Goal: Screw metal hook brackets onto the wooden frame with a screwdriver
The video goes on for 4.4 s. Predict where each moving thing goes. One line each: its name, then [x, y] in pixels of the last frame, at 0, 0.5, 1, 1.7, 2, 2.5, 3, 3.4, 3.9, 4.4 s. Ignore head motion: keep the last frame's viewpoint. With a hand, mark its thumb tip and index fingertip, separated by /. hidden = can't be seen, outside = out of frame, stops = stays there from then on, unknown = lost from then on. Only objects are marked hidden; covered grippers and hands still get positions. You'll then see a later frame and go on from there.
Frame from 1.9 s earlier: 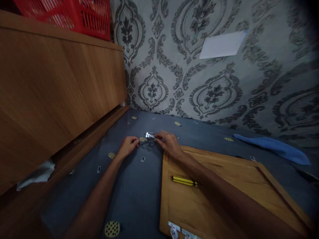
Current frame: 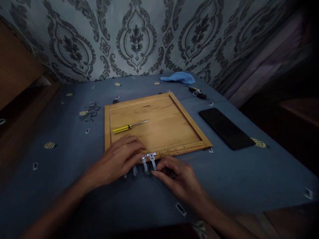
left hand: [145, 154]/[147, 151] [153, 178]/[151, 160] [156, 177]/[151, 162] [157, 177]/[152, 163] [156, 178]/[151, 162] [155, 171]/[152, 162] [152, 172]/[152, 161] [152, 172]/[152, 160] [155, 179]/[148, 159] [156, 172]/[151, 159]
right hand: [153, 169]/[159, 176] [153, 168]/[159, 177] [155, 168]/[159, 176] [153, 168]/[159, 176] [154, 168]/[158, 176] [155, 166]/[158, 175] [161, 164]/[157, 167] [166, 166]/[152, 160] stops

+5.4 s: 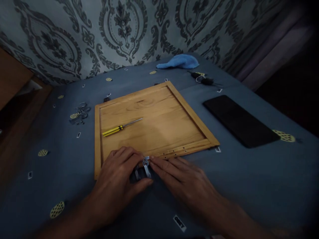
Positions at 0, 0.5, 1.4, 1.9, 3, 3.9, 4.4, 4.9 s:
left hand: [148, 178]/[147, 165] [149, 178]/[147, 164] [150, 178]/[147, 165] [149, 184]/[140, 164] [149, 176]/[145, 164] stops
right hand: [163, 174]/[146, 165] [163, 173]/[148, 166] [159, 173]/[146, 166] [162, 175]/[147, 168] [162, 175]/[146, 168] [161, 175]/[145, 168] [164, 181]/[150, 174] [163, 177]/[147, 172]

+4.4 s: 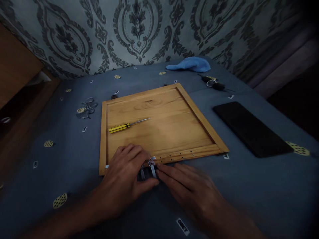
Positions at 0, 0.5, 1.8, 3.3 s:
right hand: [172, 183]/[157, 174] [171, 179]/[153, 172] [170, 178]/[151, 169] [169, 177]/[151, 169]

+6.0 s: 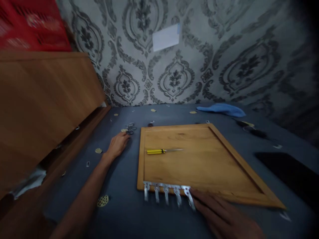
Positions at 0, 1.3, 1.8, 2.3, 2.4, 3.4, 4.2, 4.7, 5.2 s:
left hand: [131, 140]/[131, 137] [189, 181]/[186, 186] [191, 185]/[191, 189] [191, 187]/[192, 190] [190, 187]/[191, 190] [190, 187]/[190, 192] [190, 188]/[189, 190] stops
right hand: [211, 213]/[188, 199] [209, 215]/[186, 200] [205, 214]/[185, 199] [207, 215]/[185, 198] [206, 214]/[185, 198] [206, 214]/[186, 197] [203, 211]/[184, 195] [201, 210]/[183, 195] [200, 207]/[182, 193]

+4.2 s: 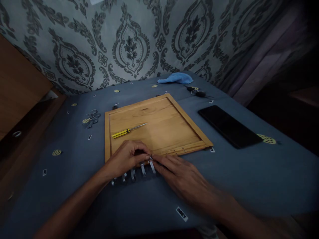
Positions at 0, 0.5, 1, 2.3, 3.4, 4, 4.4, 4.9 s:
yellow and black screwdriver: [127, 131] [127, 131] [127, 131] [126, 131] [132, 134] [139, 138] [140, 139] [143, 137]
left hand: [151, 156]/[151, 159] [150, 157]/[150, 159] [150, 156]/[150, 159] [118, 137]/[119, 134] [127, 110]/[130, 113] [136, 121]/[138, 122] [139, 123]/[139, 124] [150, 132]/[147, 124]

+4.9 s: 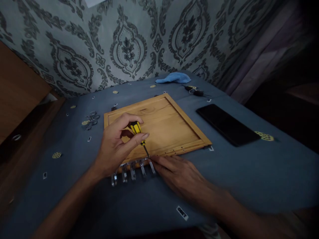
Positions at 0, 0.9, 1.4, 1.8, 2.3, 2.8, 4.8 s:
yellow and black screwdriver: [141, 138] [141, 140] [143, 140] [144, 140] [144, 140] [143, 140] [150, 145]
left hand: [148, 133]/[145, 125] [144, 135]/[149, 125] [145, 136]/[150, 121] [147, 136]/[152, 124] [147, 136]/[150, 122] [142, 137]/[147, 120] [144, 150]/[150, 129]
right hand: [162, 167]/[144, 162] [161, 169]/[148, 165] [161, 169]/[145, 163] [162, 169]/[145, 161] [163, 168]/[144, 162] [163, 169]/[148, 164] [158, 173]/[146, 164]

